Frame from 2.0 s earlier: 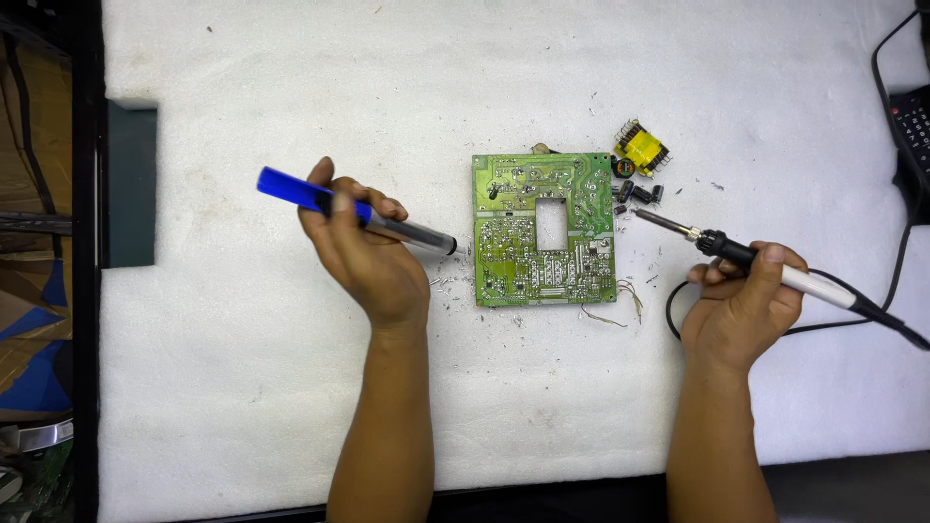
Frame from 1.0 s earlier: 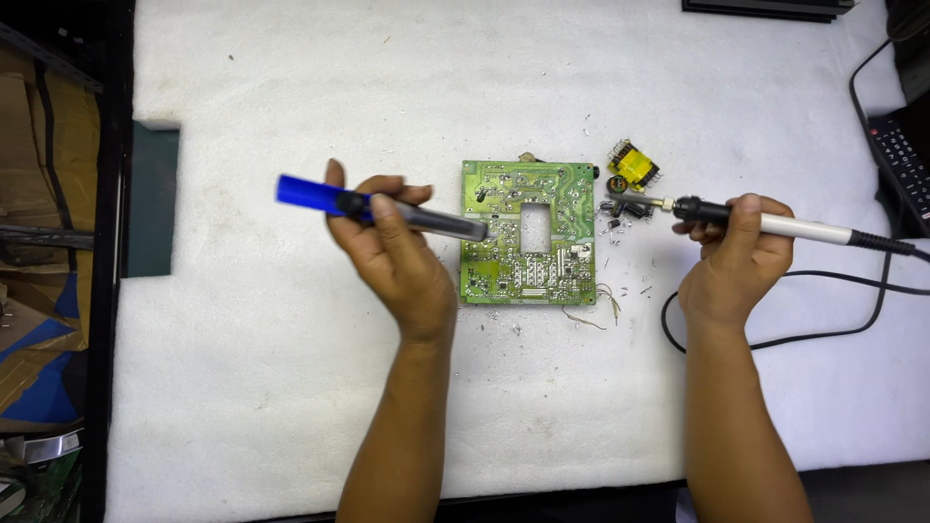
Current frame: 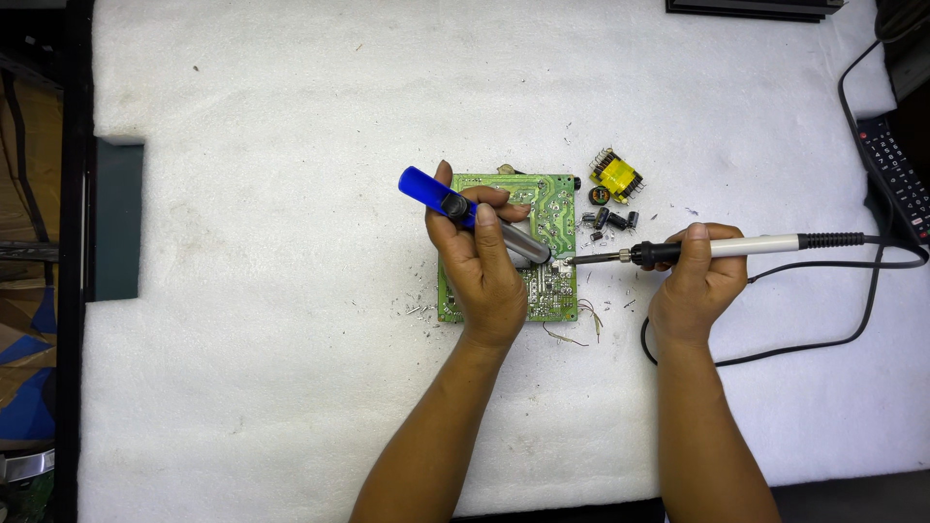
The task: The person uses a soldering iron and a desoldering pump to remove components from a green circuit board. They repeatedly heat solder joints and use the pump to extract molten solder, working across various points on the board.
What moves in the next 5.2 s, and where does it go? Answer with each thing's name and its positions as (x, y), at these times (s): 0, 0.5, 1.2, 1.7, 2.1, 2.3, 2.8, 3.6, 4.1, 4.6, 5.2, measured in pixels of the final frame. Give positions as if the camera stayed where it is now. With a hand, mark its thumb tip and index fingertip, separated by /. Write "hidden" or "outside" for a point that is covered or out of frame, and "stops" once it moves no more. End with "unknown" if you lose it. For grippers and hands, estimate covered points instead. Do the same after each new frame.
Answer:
blue and silver desoldering pump: (477, 218) (483, 219) (492, 219) (498, 218) (513, 217) (450, 209) (386, 229) (449, 235) (438, 235) (433, 217) (472, 219)
soldering iron: (705, 248) (705, 251) (704, 254) (701, 260) (740, 253) (744, 249) (712, 249) (614, 268) (637, 267) (774, 253) (706, 254)
left hand: (478, 213)/(442, 172) (489, 214)/(453, 172) (501, 215)/(465, 174) (506, 216)/(472, 173) (522, 215)/(493, 172) (424, 198)/(428, 169) (335, 202)/(329, 177) (382, 218)/(404, 191) (376, 218)/(395, 190) (423, 208)/(394, 179) (474, 212)/(441, 177)
right hand: (698, 225)/(684, 239) (694, 226)/(683, 242) (679, 232)/(678, 247) (669, 238)/(672, 253) (738, 230)/(729, 242) (750, 227)/(737, 238) (702, 229)/(694, 239) (561, 285)/(592, 252) (589, 260)/(614, 241) (768, 233)/(779, 211) (699, 228)/(666, 246)

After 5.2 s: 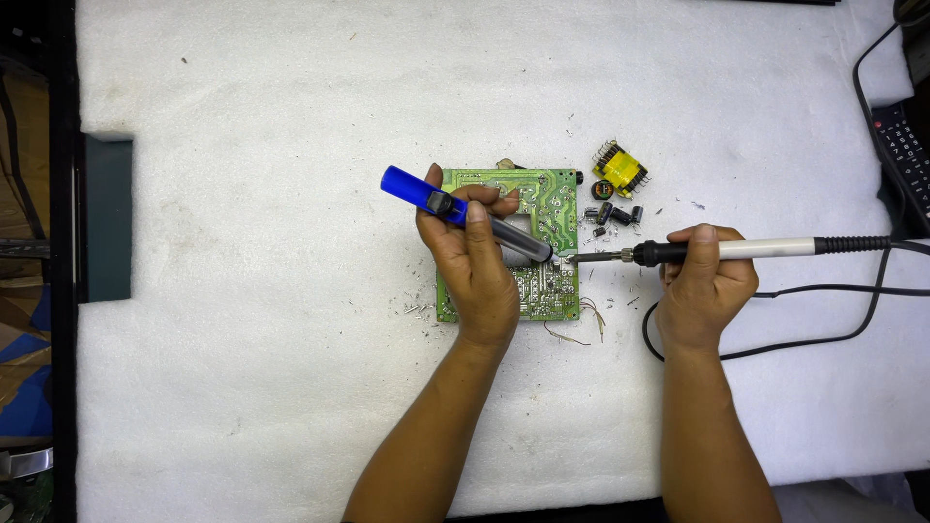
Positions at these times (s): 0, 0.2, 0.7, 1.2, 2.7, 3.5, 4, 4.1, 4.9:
blue and silver desoldering pump: (469, 216) (477, 218) (480, 220) (481, 219) (480, 219) (449, 210) (395, 230) (403, 229) (475, 223)
soldering iron: (712, 250) (709, 250) (707, 251) (703, 254) (677, 285) (746, 252) (722, 245) stops
left hand: (471, 210)/(437, 172) (482, 213)/(447, 175) (486, 214)/(450, 176) (490, 215)/(451, 175) (491, 215)/(454, 174) (425, 199)/(422, 171) (349, 200)/(343, 189) (356, 200)/(351, 187) (458, 213)/(451, 183)
right hand: (706, 223)/(671, 241) (699, 224)/(668, 243) (693, 224)/(668, 242) (687, 223)/(667, 242) (640, 249)/(639, 272) (746, 225)/(714, 242) (713, 221)/(688, 237) (710, 222)/(687, 238) (702, 223)/(682, 240)

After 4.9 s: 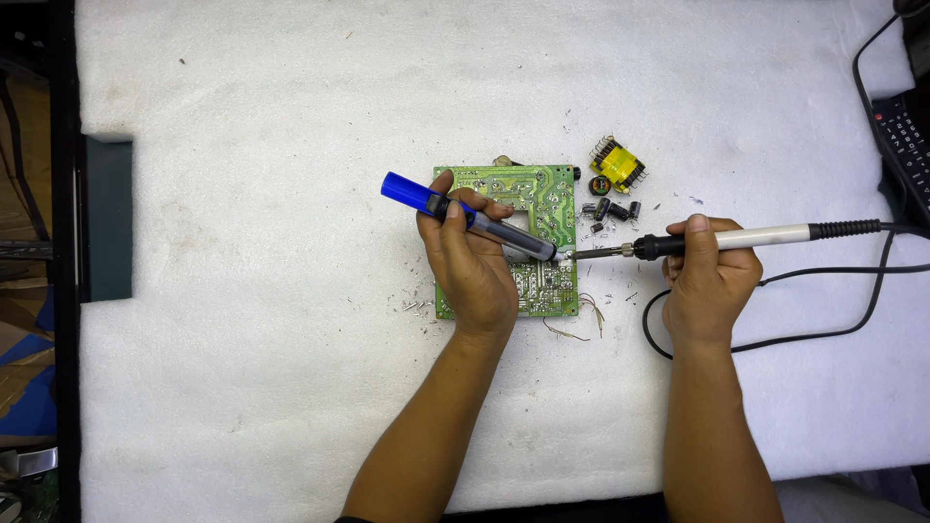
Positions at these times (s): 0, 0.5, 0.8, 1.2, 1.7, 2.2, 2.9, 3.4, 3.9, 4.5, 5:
blue and silver desoldering pump: (471, 219) (479, 217) (481, 216) (483, 216) (486, 214) (467, 208) (405, 220) (469, 218) (479, 217) (500, 219) (421, 222)
soldering iron: (712, 241) (710, 241) (710, 243) (710, 243) (716, 241) (736, 239) (715, 246) (712, 247) (711, 250) (737, 247) (719, 249)
left hand: (453, 209)/(447, 179) (465, 208)/(456, 177) (471, 209)/(462, 178) (476, 209)/(466, 176) (485, 209)/(472, 176) (464, 198)/(448, 164) (355, 200)/(358, 177) (451, 204)/(448, 176) (466, 208)/(461, 178) (505, 211)/(491, 178) (322, 218)/(425, 203)
right hand: (699, 217)/(679, 234) (695, 218)/(678, 236) (692, 219)/(678, 238) (690, 221)/(676, 239) (701, 216)/(687, 232) (731, 212)/(704, 233) (700, 223)/(682, 239) (699, 226)/(678, 241) (696, 225)/(674, 242) (731, 220)/(704, 239) (706, 223)/(684, 241)

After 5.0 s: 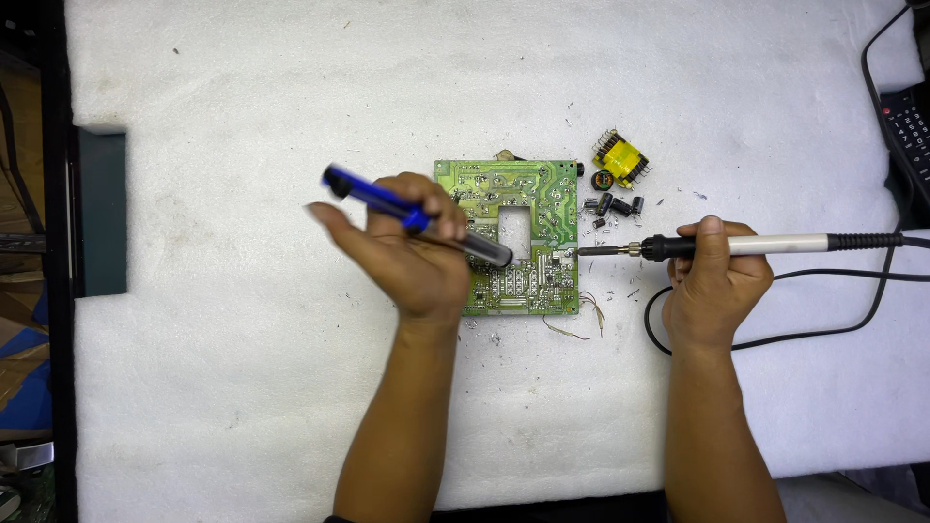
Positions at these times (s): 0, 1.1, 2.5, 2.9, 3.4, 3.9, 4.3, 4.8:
blue and silver desoldering pump: (418, 218) (485, 210) (389, 221) (384, 219) (431, 186) (484, 198) (490, 199) (499, 199)
soldering iron: (722, 245) (715, 253) (740, 251) (741, 245) (726, 244) (718, 243) (716, 243) (728, 243)
left hand: (318, 213)/(423, 198) (479, 204)/(464, 166) (286, 191)/(364, 194) (329, 187)/(322, 172) (421, 171)/(389, 138) (487, 189)/(455, 150) (500, 192)/(465, 151) (511, 193)/(477, 150)
right hand: (709, 220)/(686, 237) (698, 226)/(678, 243) (735, 224)/(707, 241) (737, 220)/(711, 235) (702, 223)/(694, 236) (691, 224)/(683, 235) (687, 223)/(682, 236) (704, 222)/(697, 233)

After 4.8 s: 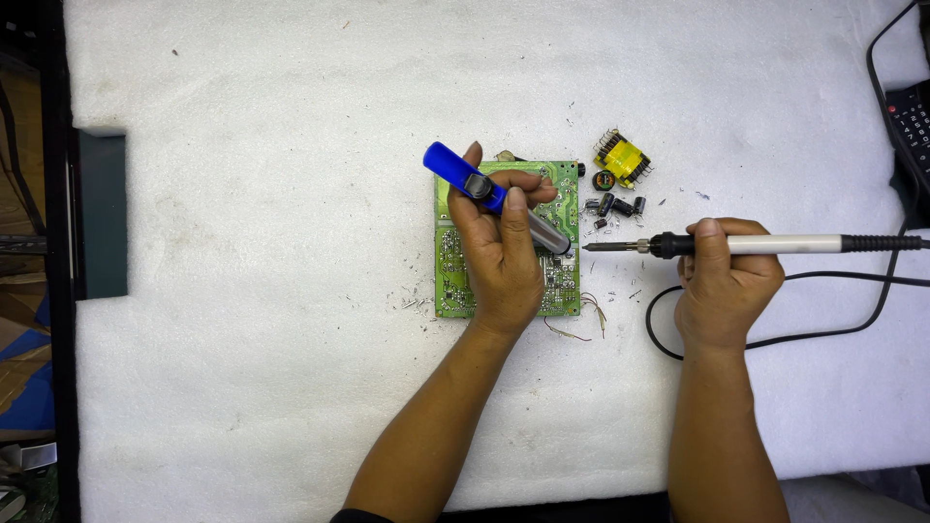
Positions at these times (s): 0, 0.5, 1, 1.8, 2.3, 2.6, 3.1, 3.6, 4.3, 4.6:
blue and silver desoldering pump: (498, 200) (410, 196) (379, 215) (484, 208) (489, 206) (489, 206) (492, 205) (488, 205) (493, 206) (504, 207)
soldering iron: (731, 244) (730, 243) (724, 244) (720, 252) (718, 253) (717, 254) (715, 258) (712, 262) (706, 273) (730, 260)
left hand: (511, 195)/(477, 152) (364, 183)/(404, 152) (335, 189)/(334, 170) (487, 205)/(465, 167) (495, 205)/(472, 167) (496, 205)/(476, 167) (500, 205)/(479, 165) (497, 204)/(474, 164) (502, 206)/(481, 166) (514, 208)/(495, 166)
right hand: (706, 222)/(699, 234) (707, 221)/(697, 237) (699, 223)/(690, 236) (691, 231)/(686, 242) (689, 230)/(684, 243) (688, 230)/(683, 245) (685, 233)/(680, 248) (680, 237)/(682, 253) (668, 254)/(673, 266) (697, 238)/(692, 250)

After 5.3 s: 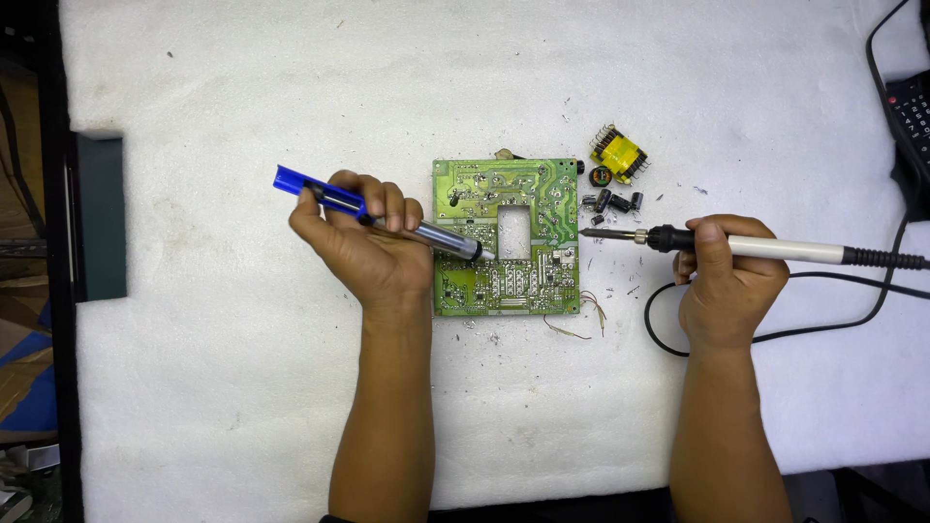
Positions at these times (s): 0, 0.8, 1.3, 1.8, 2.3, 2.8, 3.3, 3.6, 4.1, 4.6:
blue and silver desoldering pump: (381, 215) (495, 289) (505, 283) (443, 271) (431, 280) (434, 274) (437, 269) (432, 269) (443, 275) (390, 217)
soldering iron: (729, 244) (772, 234) (788, 235) (756, 232) outside outside (797, 250) (812, 272) (755, 227) (707, 234)
green circuit board: (506, 237) (508, 240) (552, 210) (572, 199) (554, 198) stops
round copper coil inductor: (600, 176) (600, 176) (655, 204) stops
small black capacitor: (635, 200) (635, 200) (698, 223) (902, 264) (902, 264) (810, 260) (691, 220) (687, 196) stops
larger black capacitor: (619, 203) (619, 203) (664, 247) (686, 267) (686, 267) (686, 267) (686, 267) (686, 267) (643, 244) hidden
left hand: (308, 192)/(355, 184) (604, 328)/(527, 253) (532, 302)/(543, 254) (487, 273)/(473, 215) (483, 270)/(460, 219) (489, 259)/(461, 208) (487, 249)/(452, 197) (481, 262)/(450, 201) (483, 275)/(464, 211) (362, 204)/(343, 163)
right hand: (708, 222)/(697, 231) (758, 207)/(745, 209) (773, 208)/(759, 208) (732, 204)/(726, 200) outside outside/(921, 191) (834, 242)/(796, 208) (859, 271)/(825, 233) (779, 208)/(739, 199) (720, 221)/(681, 227)

